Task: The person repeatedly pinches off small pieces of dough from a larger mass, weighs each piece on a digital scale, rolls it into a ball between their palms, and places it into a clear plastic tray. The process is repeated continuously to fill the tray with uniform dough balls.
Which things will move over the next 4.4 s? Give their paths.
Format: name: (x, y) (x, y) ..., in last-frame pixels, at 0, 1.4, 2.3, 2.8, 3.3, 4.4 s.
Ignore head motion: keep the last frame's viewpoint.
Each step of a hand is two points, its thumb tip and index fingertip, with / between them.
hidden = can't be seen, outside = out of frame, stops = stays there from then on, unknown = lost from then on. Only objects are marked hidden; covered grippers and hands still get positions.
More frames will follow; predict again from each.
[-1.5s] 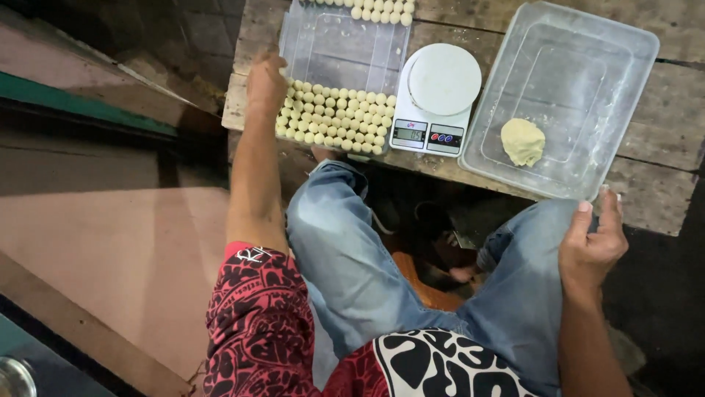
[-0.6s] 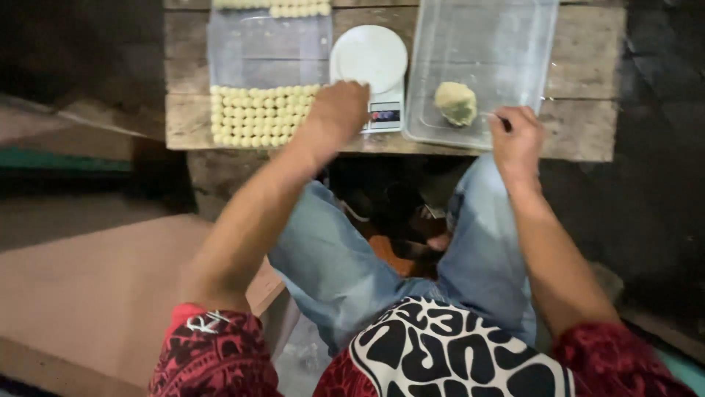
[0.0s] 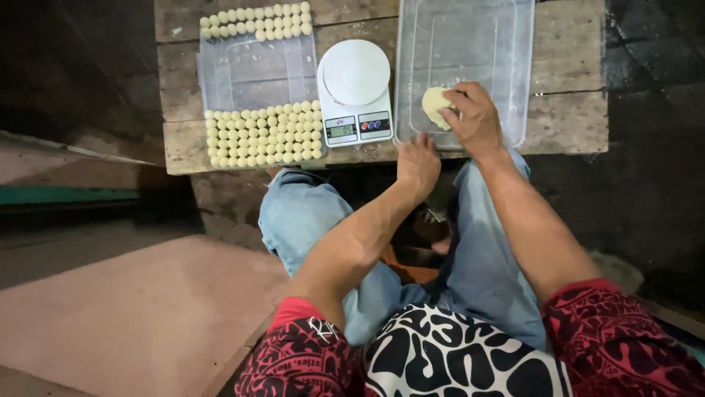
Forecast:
small yellow dough piece: hidden hidden hidden (471, 105) (438, 97) (359, 79)
left hand: (428, 161)/(431, 143) (423, 161)/(432, 141) (425, 168)/(430, 142) (435, 163)/(433, 157) (439, 95)/(434, 92) (422, 176)/(418, 175)
right hand: (440, 106)/(445, 93) (479, 88)/(482, 83) (477, 97)/(483, 90) (468, 102)/(472, 92) (476, 110)/(482, 81) (459, 92)/(471, 82)

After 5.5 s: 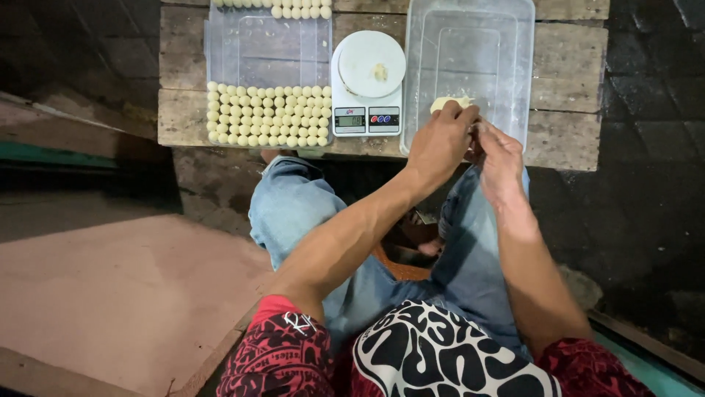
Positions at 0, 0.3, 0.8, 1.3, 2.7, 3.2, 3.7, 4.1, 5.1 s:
left hand: (464, 137)/(475, 108) (476, 135)/(487, 120) (371, 65)/(382, 54) (371, 81)/(377, 60) (510, 141)/(509, 130) (489, 92)/(545, 126) (470, 133)/(486, 105) (491, 173)/(497, 105) (461, 86)/(492, 83)
right hand: (477, 122)/(470, 117) (487, 126)/(479, 120) (515, 137)/(493, 122) (499, 138)/(489, 123) (484, 172)/(481, 165) (518, 136)/(547, 65) (432, 165)/(461, 108) (465, 154)/(498, 81) (446, 158)/(472, 94)

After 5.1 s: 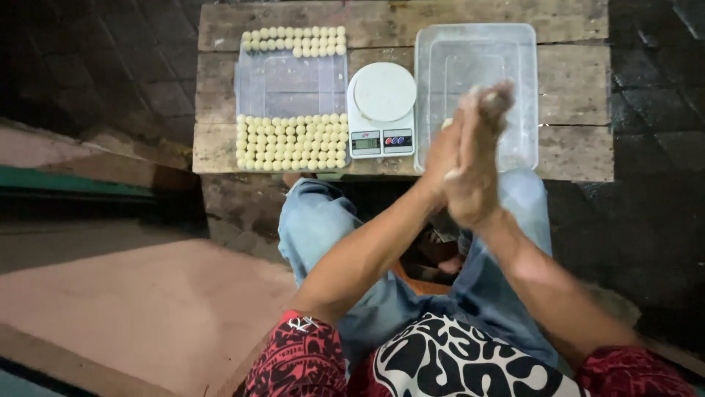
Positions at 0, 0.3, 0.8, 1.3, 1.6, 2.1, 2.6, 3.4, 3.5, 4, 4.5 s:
large lump of yellow dough: (448, 126) (448, 126) (448, 126) (448, 126) (448, 126) (448, 126) (448, 126) (448, 126) (448, 126) (460, 133) (467, 135)
small yellow dough piece: hidden hidden (410, 65) hidden hidden hidden hidden (343, 113) stops
left hand: (467, 105)/(496, 102) (479, 115)/(496, 109) (421, 74)/(416, 59) (335, 106)/(338, 102) (337, 103)/(337, 111) (368, 82)/(360, 60) (408, 106)/(401, 89) (437, 136)/(423, 119) (436, 156)/(427, 141) (455, 156)/(455, 155) (464, 137)/(466, 121)
right hand: (457, 168)/(476, 110) (493, 128)/(520, 80) (522, 171)/(548, 149) (523, 173)/(540, 158) (525, 172)/(541, 158) (522, 172)/(537, 158) (539, 182)/(556, 168) (528, 172)/(534, 160) (508, 159)/(517, 143) (471, 136)/(471, 116) (474, 130)/(471, 122)

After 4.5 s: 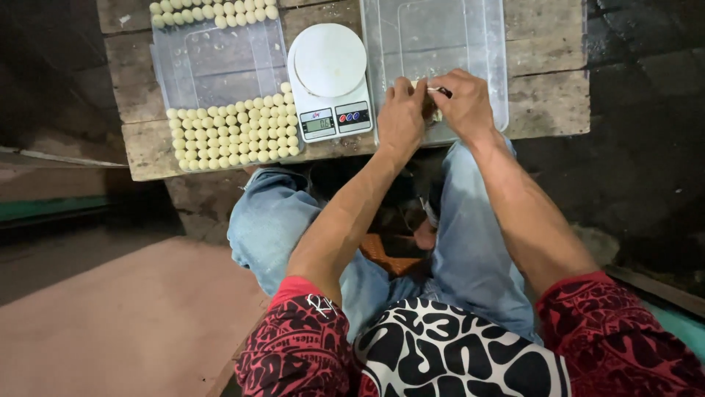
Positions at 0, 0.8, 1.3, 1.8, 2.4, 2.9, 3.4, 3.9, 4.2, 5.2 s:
small yellow dough piece: hidden (437, 74) (418, 77) (316, 62) (324, 65) (324, 65) (324, 65) (329, 68) (438, 196) hidden
left hand: (424, 101)/(424, 81) (427, 107)/(408, 67) (423, 84)/(412, 71) (326, 62)/(314, 50) (379, 163)/(362, 153) (411, 204)/(407, 197) (348, 113)/(329, 102) (332, 75)/(331, 71) (441, 203)/(437, 194) (425, 237)/(442, 208)
right hand: (433, 92)/(428, 83) (461, 67)/(452, 56) (475, 81)/(439, 63) (541, 91)/(506, 76) (458, 168)/(456, 160) (435, 205)/(435, 199) (426, 204)/(427, 203) (419, 195)/(419, 194) (447, 165)/(417, 172) (439, 227)/(431, 169)

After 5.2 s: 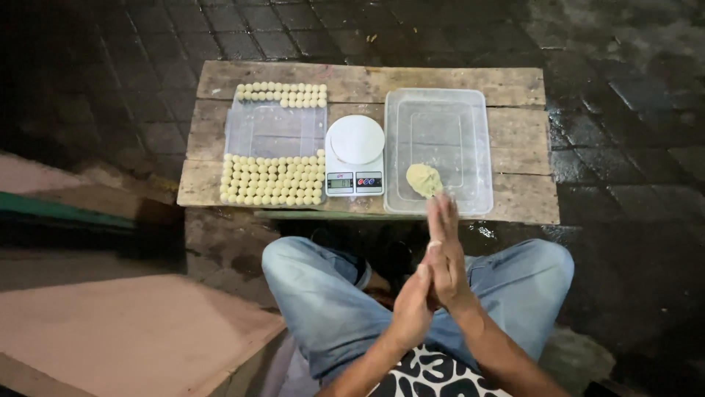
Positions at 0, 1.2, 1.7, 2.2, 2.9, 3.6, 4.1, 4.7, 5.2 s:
small yellow dough piece: hidden hidden hidden hidden hidden hidden hidden (372, 241) (308, 155)
left hand: (423, 266)/(438, 251) (399, 276)/(411, 274) (403, 267)/(426, 253) (380, 259)/(405, 249) (381, 265)/(412, 257) (392, 267)/(419, 272) (389, 252)/(413, 247) (386, 241)/(380, 228) (312, 156)/(307, 145)
right hand: (435, 244)/(432, 203) (386, 271)/(399, 238) (408, 315)/(405, 253) (394, 298)/(394, 247) (392, 290)/(389, 233) (402, 284)/(411, 233) (392, 266)/(389, 223) (456, 229)/(469, 206) (510, 221)/(517, 206)

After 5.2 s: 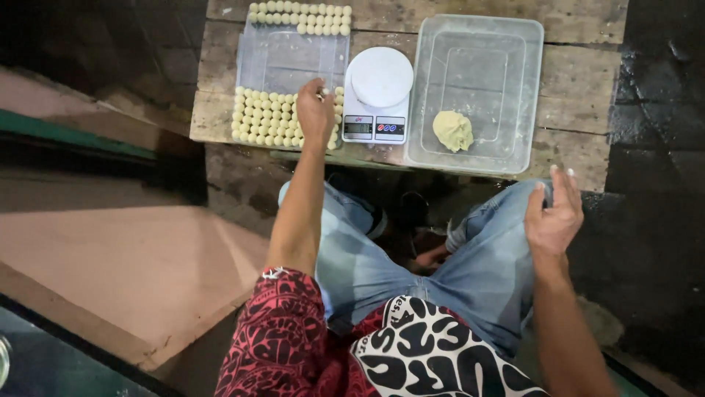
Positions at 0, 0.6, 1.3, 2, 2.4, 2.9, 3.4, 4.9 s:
small yellow dough piece: hidden hidden hidden hidden hidden hidden (461, 154) (393, 80)
left hand: (328, 94)/(323, 81) (329, 96)/(335, 81) (355, 109)/(347, 79) (456, 171)/(465, 124) (458, 167)/(471, 129) (447, 158)/(469, 126) (454, 165)/(468, 124) (408, 166)/(406, 156)
right hand: (543, 186)/(556, 169) (547, 183)/(553, 171) (546, 181)/(554, 172) (469, 154)/(483, 132) (464, 150)/(471, 136) (465, 145)/(467, 143) (460, 154)/(466, 146) (472, 150)/(456, 158)

